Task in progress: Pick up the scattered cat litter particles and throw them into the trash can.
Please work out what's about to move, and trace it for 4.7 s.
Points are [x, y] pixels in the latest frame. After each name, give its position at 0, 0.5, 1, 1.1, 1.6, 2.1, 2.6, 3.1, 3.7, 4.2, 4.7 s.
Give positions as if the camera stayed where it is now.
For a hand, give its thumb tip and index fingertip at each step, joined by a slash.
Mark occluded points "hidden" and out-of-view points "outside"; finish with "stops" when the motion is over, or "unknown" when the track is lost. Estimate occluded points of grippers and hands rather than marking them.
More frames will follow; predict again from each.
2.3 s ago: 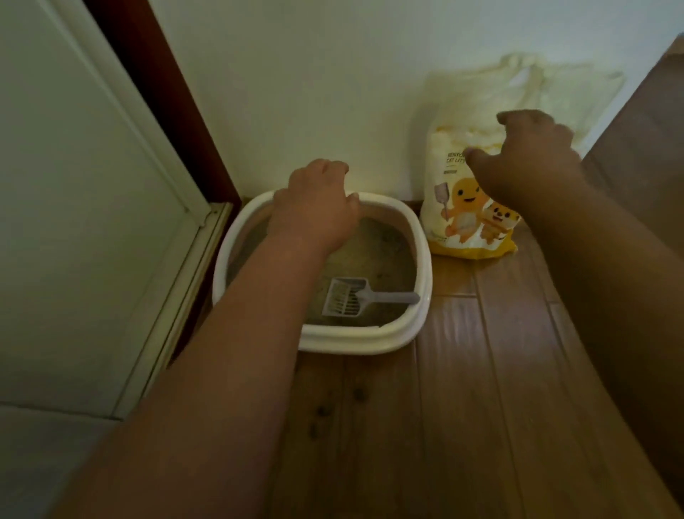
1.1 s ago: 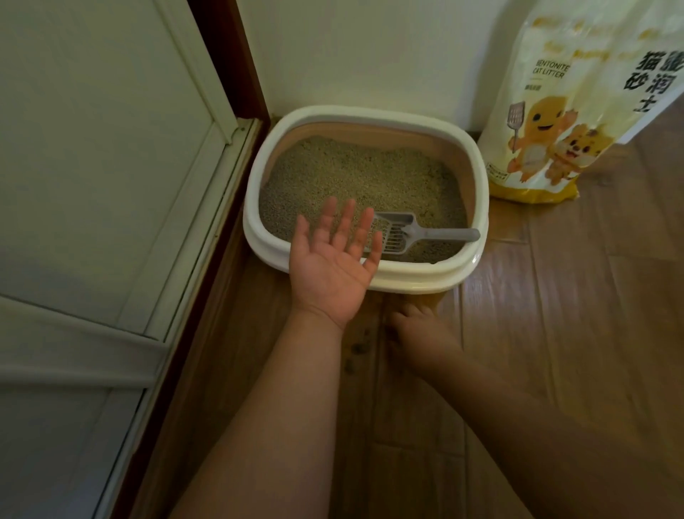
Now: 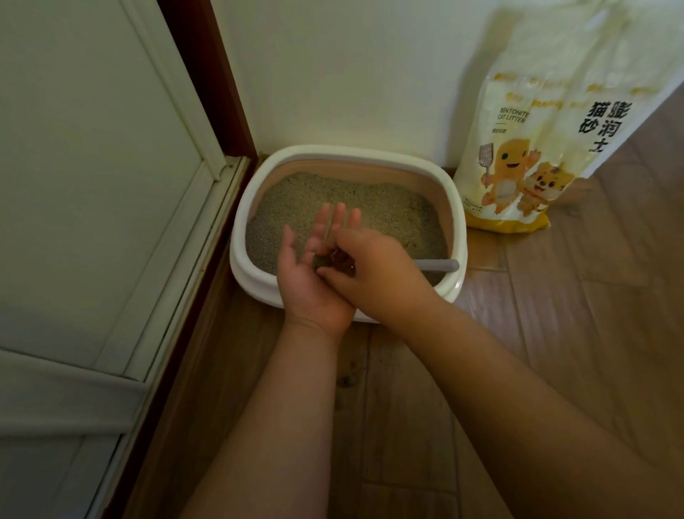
clumped grey-brown cat litter: hidden [295, 256] [298, 259] [300, 259] [283, 252] [313, 262] [278, 247] [282, 267] [282, 277] [257, 276] [246, 279]
left hand: [297, 228]/[336, 213] [275, 216]/[305, 199] [280, 218]/[309, 203] [282, 217]/[311, 203] [267, 213]/[295, 199] [291, 222]/[321, 206] [254, 206]/[285, 188] [262, 224]/[293, 207] [262, 240]/[291, 223] [232, 241]/[265, 218] [222, 241]/[259, 222]
right hand: [323, 269]/[323, 251] [343, 230]/[342, 220] [347, 376]/[351, 360] [345, 383]/[347, 367] [344, 347]/[347, 339] [328, 258]/[328, 253] [335, 308]/[331, 304] [338, 385]/[333, 378] [297, 278]/[296, 270] [319, 276]/[313, 278] [310, 352]/[302, 330]

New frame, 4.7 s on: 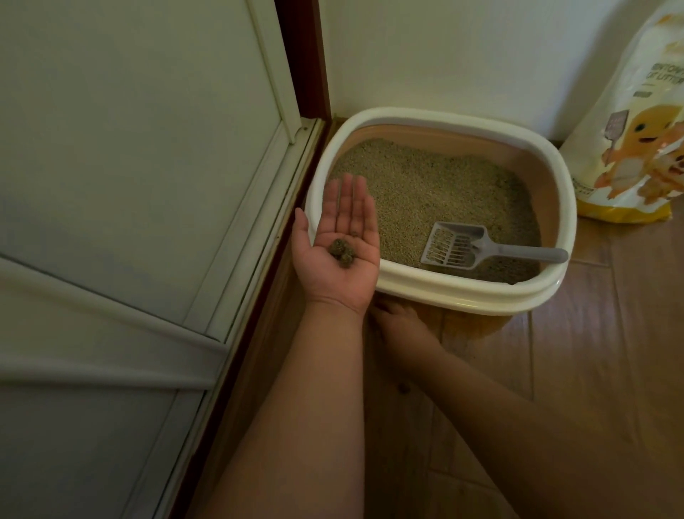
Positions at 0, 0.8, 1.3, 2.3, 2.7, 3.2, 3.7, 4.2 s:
clumped grey-brown cat litter: [341, 253] [366, 252] [360, 242] [360, 245] [393, 255] [387, 249] [388, 249] [382, 249]
left hand: [311, 209]/[348, 190] [334, 207]/[371, 187] [328, 200]/[367, 180] [330, 203]/[365, 185] [367, 212]/[406, 192] [358, 211]/[394, 188] [361, 211]/[393, 190] [356, 208]/[389, 187]
right hand: [378, 332]/[369, 308] [397, 239]/[406, 232] [416, 294]/[409, 283] [413, 317]/[413, 312] [410, 238]/[406, 229] [438, 308]/[433, 301] [452, 360]/[445, 354] [425, 369]/[418, 364]

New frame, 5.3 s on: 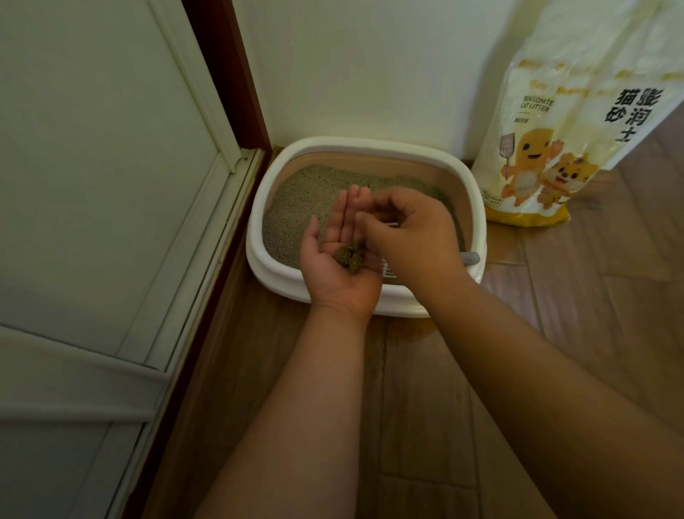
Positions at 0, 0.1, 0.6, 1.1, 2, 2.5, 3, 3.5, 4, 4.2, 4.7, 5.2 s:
clumped grey-brown cat litter: [349, 257] [353, 251] [363, 235] [409, 102] hidden hidden hidden hidden hidden hidden hidden hidden
left hand: [323, 218]/[356, 195] [327, 211]/[360, 189] [331, 188]/[367, 165] [346, 28]/[415, 0] unknown
right hand: [362, 219]/[359, 206] [373, 199]/[372, 188] [465, 151]/[418, 157] outside unknown

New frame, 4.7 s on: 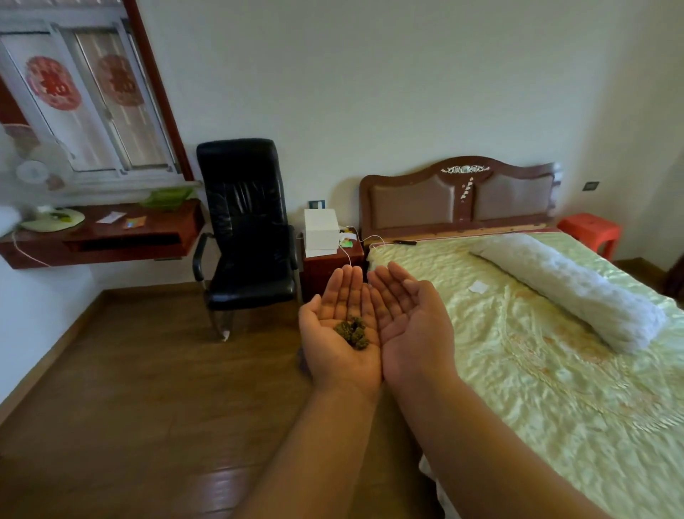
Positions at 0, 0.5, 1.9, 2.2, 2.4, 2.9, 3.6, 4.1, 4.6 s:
clumped grey-brown cat litter: [352, 333] [317, 280] [316, 197] [313, 213] [315, 236] [321, 299] [325, 333] [321, 333] hidden
left hand: [325, 296]/[352, 273] [300, 252]/[321, 238] [304, 185]/[313, 180] [304, 204]/[309, 200] [305, 229]/[309, 225] [314, 293]/[318, 291] [321, 332]/[325, 328] [320, 333]/[322, 329] [314, 335]/[318, 337]
right hand: [406, 285]/[387, 268] [362, 247]/[347, 235] [331, 180]/[326, 178] [324, 198]/[319, 197] [324, 222]/[320, 221] [327, 287]/[323, 287] [327, 329]/[324, 329] [324, 330]/[321, 332] [328, 326]/[324, 331]

